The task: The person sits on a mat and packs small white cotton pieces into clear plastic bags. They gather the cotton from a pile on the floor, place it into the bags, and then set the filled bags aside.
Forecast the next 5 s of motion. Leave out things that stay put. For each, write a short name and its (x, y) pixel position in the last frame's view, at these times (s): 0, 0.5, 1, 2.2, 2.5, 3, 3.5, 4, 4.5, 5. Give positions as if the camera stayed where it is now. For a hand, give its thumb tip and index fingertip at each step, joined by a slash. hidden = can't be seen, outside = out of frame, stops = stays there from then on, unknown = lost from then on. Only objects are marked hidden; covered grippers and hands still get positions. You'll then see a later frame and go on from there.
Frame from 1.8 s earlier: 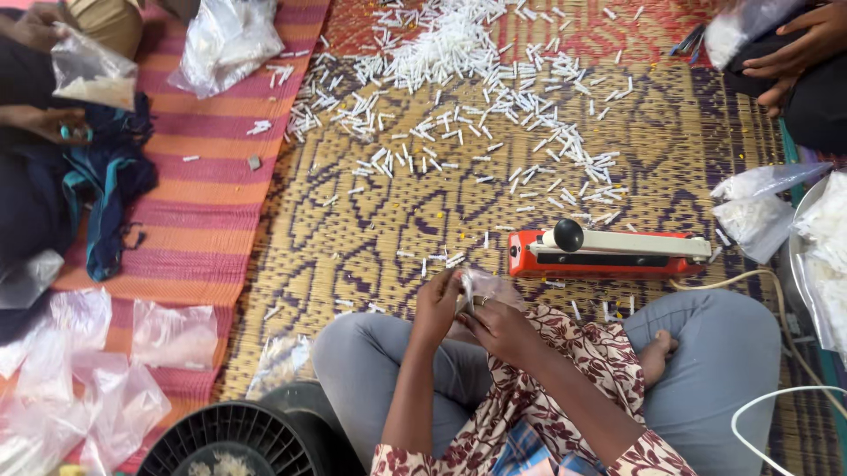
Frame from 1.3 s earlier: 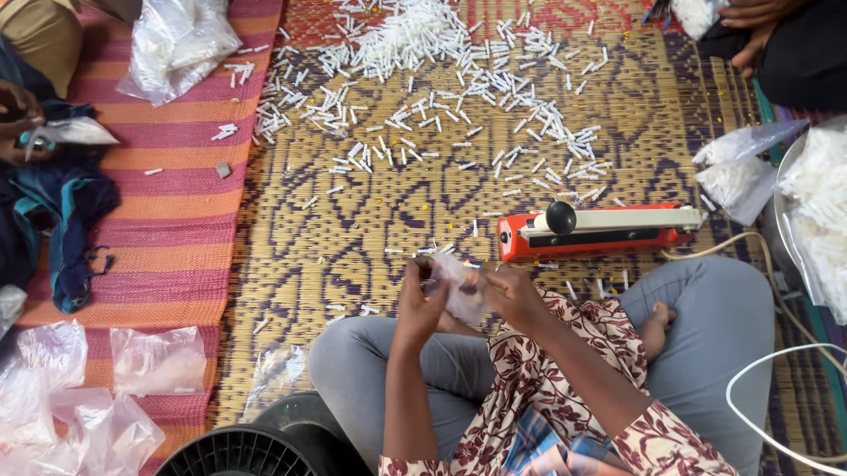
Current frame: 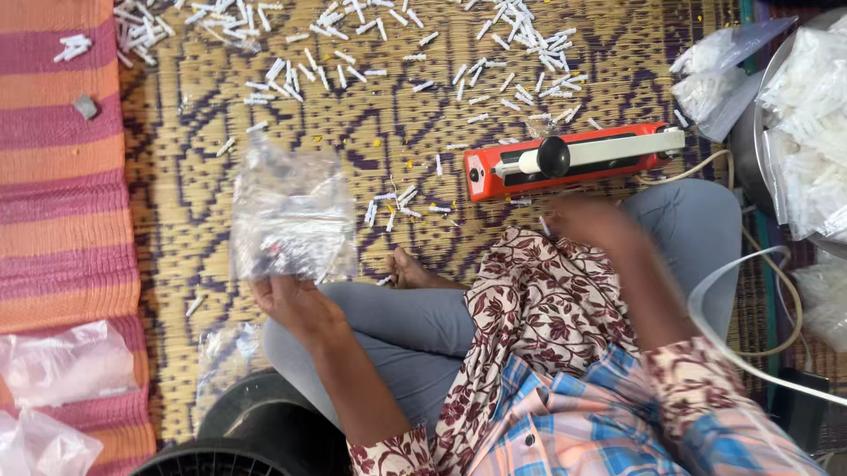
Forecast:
clear plastic bag: (291, 216) (325, 220) (348, 226) (361, 240) (354, 230) (331, 223) (242, 137) (199, 173) (272, 168) (313, 139)
left hand: (275, 251)/(266, 244) (304, 243)/(293, 234) (306, 239)/(313, 251) (321, 236)/(319, 231) (295, 256)/(295, 239) (287, 262)/(280, 245) (214, 163)/(179, 157) (225, 156)/(231, 163) (305, 158)/(303, 145) (336, 169)/(295, 126)
right hand: (542, 219)/(542, 203) (521, 233)/(527, 214) (511, 258)/(515, 259) (448, 270)/(449, 263) (432, 268)/(414, 254) (392, 241)/(393, 227) (352, 240)/(330, 231) (372, 135)/(369, 109) (362, 196)/(351, 185) (377, 174)/(371, 164)

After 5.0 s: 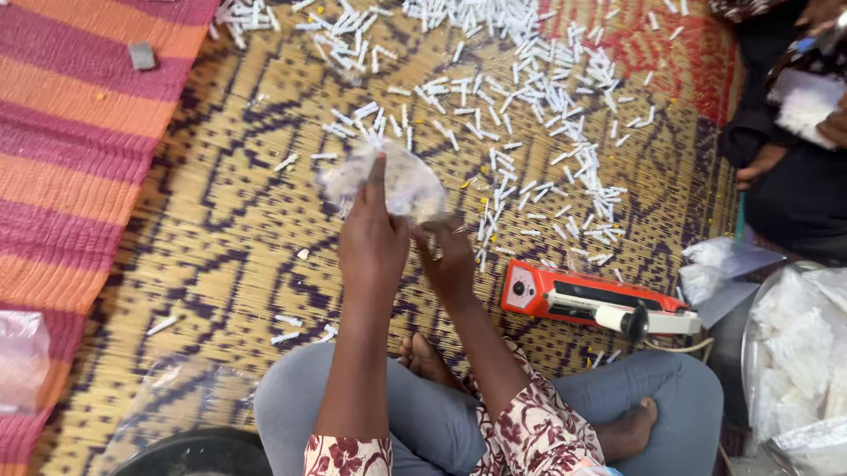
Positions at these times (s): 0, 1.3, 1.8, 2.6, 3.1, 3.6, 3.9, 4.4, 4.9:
clear plastic bag: (386, 182) (298, 121) (334, 151) (288, 114) (349, 163) (375, 193) (369, 205) (384, 206) (428, 177)
handful of white cotton pieces: hidden hidden hidden (441, 74) (428, 150) (476, 196) (469, 212) (483, 193) (469, 194)
left hand: (396, 223)/(373, 161) (307, 173)/(306, 157) (323, 181)/(322, 170) (302, 173)/(298, 158) (342, 181)/(335, 176) (417, 213)/(412, 211) (425, 219)/(417, 215) (431, 209)/(424, 211) (435, 207)/(428, 207)
right hand: (418, 234)/(420, 225) (428, 228)/(419, 204) (465, 234)/(503, 207) (418, 87)/(430, 57) (409, 171)/(419, 154) (512, 161)/(494, 188) (492, 180)/(477, 195) (493, 186)/(484, 191) (449, 204)/(447, 202)

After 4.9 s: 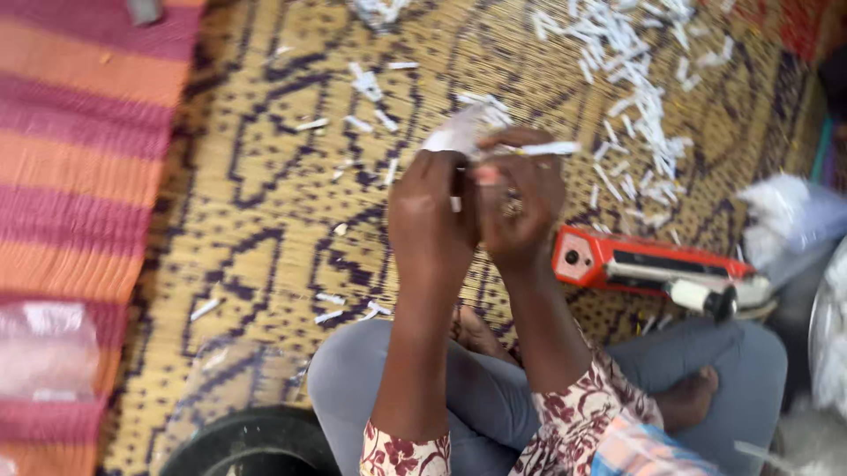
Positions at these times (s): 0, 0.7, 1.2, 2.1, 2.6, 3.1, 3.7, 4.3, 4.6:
clear plastic bag: (461, 136) (454, 168) (413, 135) (487, 198) (561, 325) (605, 411) (619, 443) (621, 467) outside
handful of white cotton pieces: (510, 152) (458, 190) (400, 135) (476, 210) (558, 331) (603, 417) (616, 452) (621, 466) outside
left hand: (470, 171)/(462, 171) (439, 159)/(435, 157) (440, 166)/(441, 162) (472, 226)/(473, 222) (577, 337)/(576, 331) (597, 408)/(598, 396) outside/(624, 469) outside outside
right hand: (488, 166)/(484, 163) (674, 96)/(682, 76) (618, 87)/(662, 84) (526, 180)/(514, 154) (557, 308)/(547, 281) (633, 400)/(626, 374) (635, 420)/(631, 414) (632, 433)/(636, 401) outside

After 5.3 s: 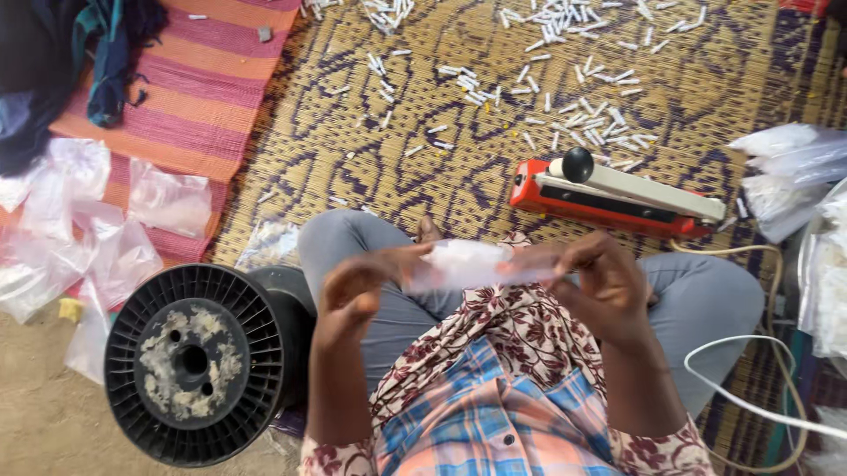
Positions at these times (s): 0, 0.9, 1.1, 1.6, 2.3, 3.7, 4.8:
clear plastic bag: (466, 266) (534, 251) (537, 264) (565, 275) (574, 226) (560, 224) (731, 242)
red heat sealer with white lever: (615, 201) (615, 201) (615, 201) (615, 201) (615, 201) (629, 185) (618, 189)
handful of white cotton pieces: (463, 257) (535, 235) (532, 255) (561, 289) (572, 233) (559, 225) (721, 251)
left hand: (410, 304)/(421, 285) (498, 282)/(501, 261) (497, 280)/(501, 266) (515, 255)/(524, 238) (532, 172)/(532, 156) (587, 145)/(562, 112) (574, 134)/(561, 130)
right hand: (551, 280)/(565, 269) (560, 294)/(574, 259) (575, 305)/(581, 293) (625, 269)/(609, 260) (594, 240)/(586, 233) (580, 231)/(581, 226) (766, 284)/(765, 275)

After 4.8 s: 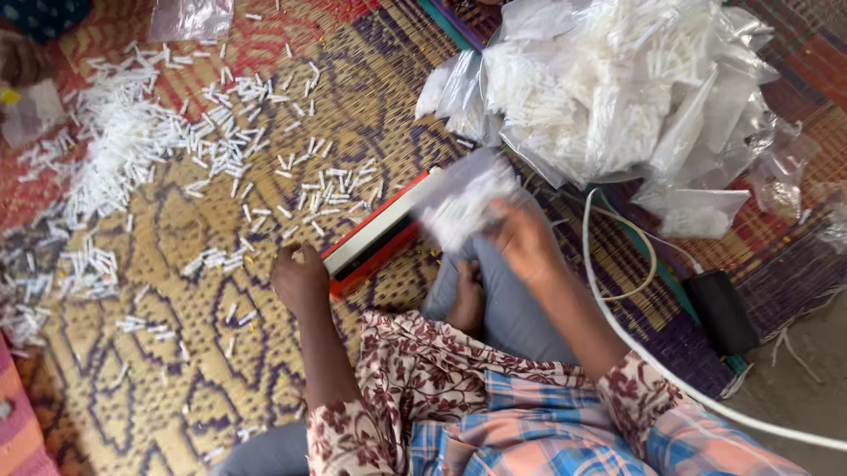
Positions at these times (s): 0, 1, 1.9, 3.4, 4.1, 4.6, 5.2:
clear plastic bag: outside outside outside outside outside (272, 361) (335, 371)
left hand: (306, 244)/(299, 246) (300, 259)/(301, 254) outside outside outside/(84, 424) (287, 384)/(287, 363) (370, 365)/(349, 352)
right hand: (505, 204)/(500, 197) (567, 139)/(566, 139) (396, 325)/(385, 306) (396, 317)/(385, 299) (407, 315)/(401, 296) (355, 322)/(350, 318) (378, 330)/(387, 332)

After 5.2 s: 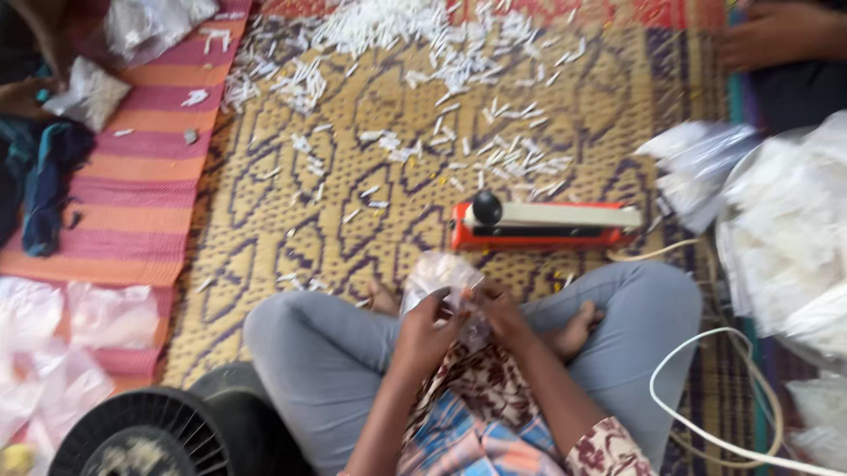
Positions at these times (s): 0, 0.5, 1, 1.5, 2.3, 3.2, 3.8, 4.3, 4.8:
clear plastic bag: (445, 294) (449, 291) (445, 287) (444, 260) (340, 228) (242, 157) (241, 163) (253, 165) (262, 174)
left hand: (463, 313)/(452, 290) (423, 297)/(423, 288) (447, 296)/(444, 280) (425, 305)/(437, 282) (316, 247)/(310, 208) (245, 172)/(229, 161) (230, 180)/(225, 168) (255, 173)/(252, 174) (263, 184)/(260, 182)
right hand: (472, 295)/(475, 302) (469, 292)/(473, 301) (474, 301)/(464, 271) (473, 299)/(474, 271) (431, 301)/(421, 291) (329, 254)/(313, 222) (299, 210)/(295, 189) (435, 175)/(461, 148) (292, 248)/(288, 231)

